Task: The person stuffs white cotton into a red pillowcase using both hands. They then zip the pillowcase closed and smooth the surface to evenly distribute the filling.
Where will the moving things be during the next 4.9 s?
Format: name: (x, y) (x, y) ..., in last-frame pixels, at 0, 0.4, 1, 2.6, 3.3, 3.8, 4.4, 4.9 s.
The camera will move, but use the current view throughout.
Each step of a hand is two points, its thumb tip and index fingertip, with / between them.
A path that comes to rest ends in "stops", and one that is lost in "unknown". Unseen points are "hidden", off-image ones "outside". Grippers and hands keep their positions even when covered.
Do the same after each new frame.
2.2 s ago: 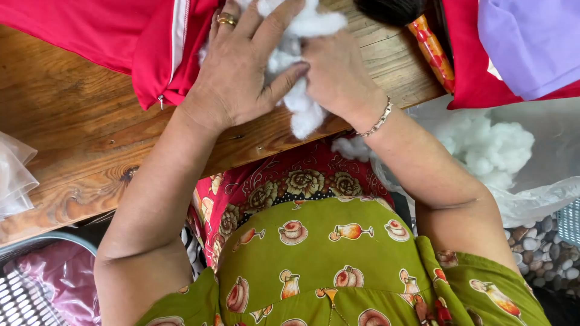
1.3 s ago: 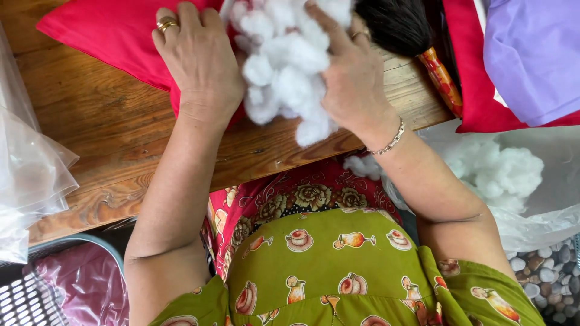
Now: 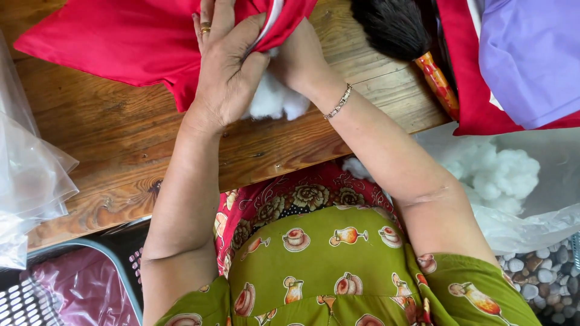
red zippered pillowcase: (159, 36) (147, 37) (142, 53) hidden (161, 55) (141, 50) (141, 43) (207, 22)
clump of white cotton stuffing: (275, 95) hidden hidden hidden hidden (262, 68) stops
left hand: (263, 57)/(277, 27) (256, 76)/outside (243, 54)/(217, 21) unknown

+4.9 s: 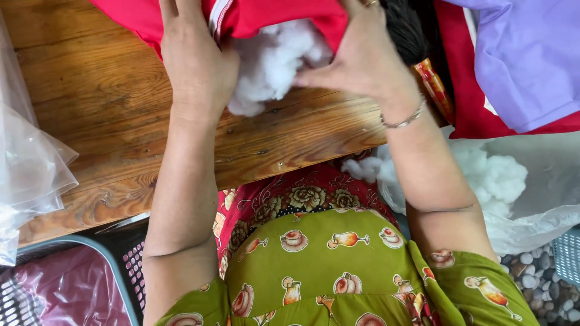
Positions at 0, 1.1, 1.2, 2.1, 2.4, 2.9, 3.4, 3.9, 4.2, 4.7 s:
red zippered pillowcase: (217, 14) (208, 13) (205, 16) (238, 17) (230, 21) (242, 17) (236, 19) (235, 19) (231, 23) (239, 22)
clump of white cotton stuffing: (272, 63) (299, 61) (295, 63) (265, 82) hidden hidden hidden hidden (275, 79) (275, 79)
left hand: (213, 53)/outside (277, 61)/outside (254, 60)/(252, 30) (237, 79)/(228, 17) (297, 70)/(254, 12) (286, 32)/outside (280, 37)/outside (289, 57)/(269, 12) (270, 77)/(262, 16) (227, 46)/(223, 12)
right hand: (287, 82)/outside (297, 61)/outside (300, 30)/outside (287, 82)/(283, 82) (293, 50)/(275, 34) (242, 109)/(241, 111) (290, 94)/(289, 90) (294, 89)/(281, 84) (364, 15)/outside (362, 54)/(364, 17)

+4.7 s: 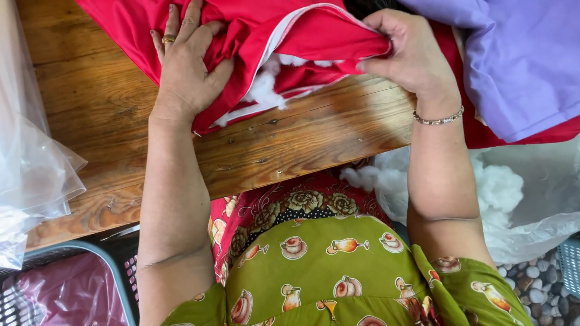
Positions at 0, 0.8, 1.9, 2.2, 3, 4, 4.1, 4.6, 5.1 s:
red zippered pillowcase: (240, 41) (254, 47) (197, 66) (194, 70) (191, 68) (202, 64) (205, 65) (194, 68) (194, 72)
left hand: (229, 62)/(226, 31) (274, 100)/(247, 33) (275, 71)/(259, 21) (280, 82)/(279, 39) (272, 62)/(260, 52) (292, 151)/(262, 151) (282, 165)/(257, 160) (296, 91)/(281, 79) (293, 103)/(281, 107)
right hand: (356, 69)/(357, 36) (408, 48)/(402, 28) (305, 96)/(302, 103) (285, 93)/(274, 92) (276, 143)/(282, 142) (343, 53)/(342, 52) (362, 39)/(360, 35) (312, 80)/(318, 86) (334, 57)/(331, 60)

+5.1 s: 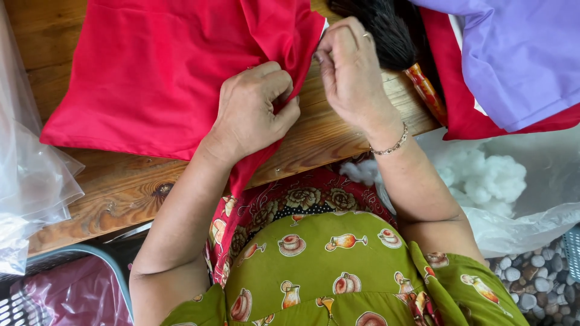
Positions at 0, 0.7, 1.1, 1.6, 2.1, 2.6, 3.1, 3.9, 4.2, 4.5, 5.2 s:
red zippered pillowcase: (186, 72) (189, 78) (186, 77) (191, 80) (254, 97) (255, 97) (263, 90) (259, 100) (262, 96) (262, 91) (259, 69)
left hand: (288, 100)/(275, 105) (313, 140)/(289, 134) (300, 95)/(289, 101) (316, 104)/(304, 87) (261, 116)/(218, 45) (253, 70)/(237, 23) (269, 101)/(239, 38) (245, 73)/(233, 43) (253, 57)/(214, 14) (244, 63)/(197, 11) (231, 98)/(231, 66)
right hand: (328, 52)/(325, 54) (342, 49)/(343, 52) (322, 78)/(325, 81) (304, 40)/(318, 5) (352, 102)/(353, 71) (286, 59)/(270, 27) (306, 73)/(297, 36) (251, 58)/(264, 53) (290, 45)/(268, 19) (285, 30)/outside (298, 83)/(290, 55)

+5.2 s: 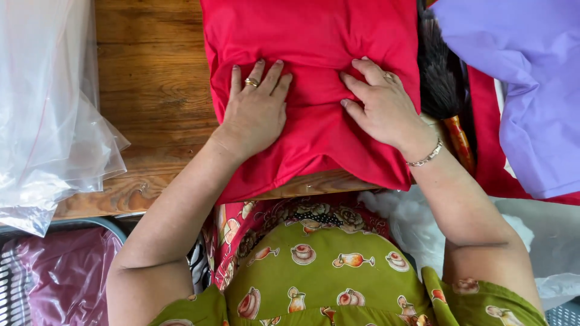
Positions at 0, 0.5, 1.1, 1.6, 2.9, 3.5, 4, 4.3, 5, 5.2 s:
red zippered pillowcase: (313, 86) (313, 80) (312, 78) (311, 79) (300, 104) (307, 113) (307, 111) (304, 112) (299, 108) (308, 100)
left hand: (279, 108)/(286, 78) (303, 136)/(292, 122) (300, 146)/(290, 117) (314, 149)/(293, 97) (308, 78)/(300, 25) (298, 91)/(292, 54) (306, 70)/(297, 29) (305, 90)/(305, 55) (307, 78)/(284, 32) (309, 89)/(285, 41)
right hand: (346, 106)/(344, 80) (343, 124)/(340, 112) (351, 141)/(347, 127) (357, 122)/(353, 90) (321, 65)/(301, 40) (337, 45)/(344, 23) (346, 32)/(376, 10) (335, 39)/(351, 18) (293, 114)/(298, 67) (311, 77)/(337, 28)

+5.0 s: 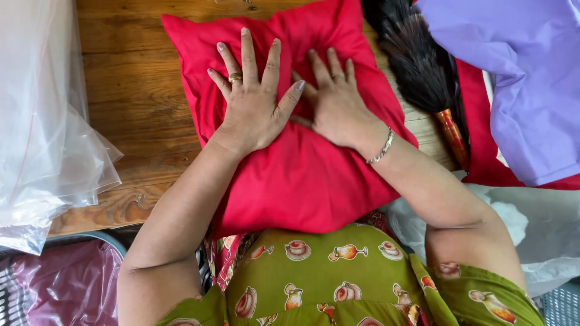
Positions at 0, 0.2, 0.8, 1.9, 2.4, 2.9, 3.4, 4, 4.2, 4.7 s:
red zippered pillowcase: (295, 113) (303, 105) (301, 76) (296, 76) (292, 93) (284, 95) (288, 111) (294, 112) (290, 109) (294, 116)
left hand: (301, 84)/(277, 39) (303, 94)/(278, 48) (303, 106)/(286, 104) (281, 141)/(274, 136) (286, 96)/(274, 62) (288, 113)/(275, 66) (281, 62)/(271, 37) (288, 73)/(276, 33) (267, 55)/(255, 24) (280, 80)/(263, 73)
right hand: (288, 120)/(291, 72) (304, 83)/(328, 34) (290, 163)/(286, 117) (336, 136)/(332, 120) (337, 88)/(336, 69) (304, 111)/(311, 103) (305, 56)/(309, 58) (319, 58)/(321, 30) (285, 85)/(276, 51) (302, 78)/(296, 47)

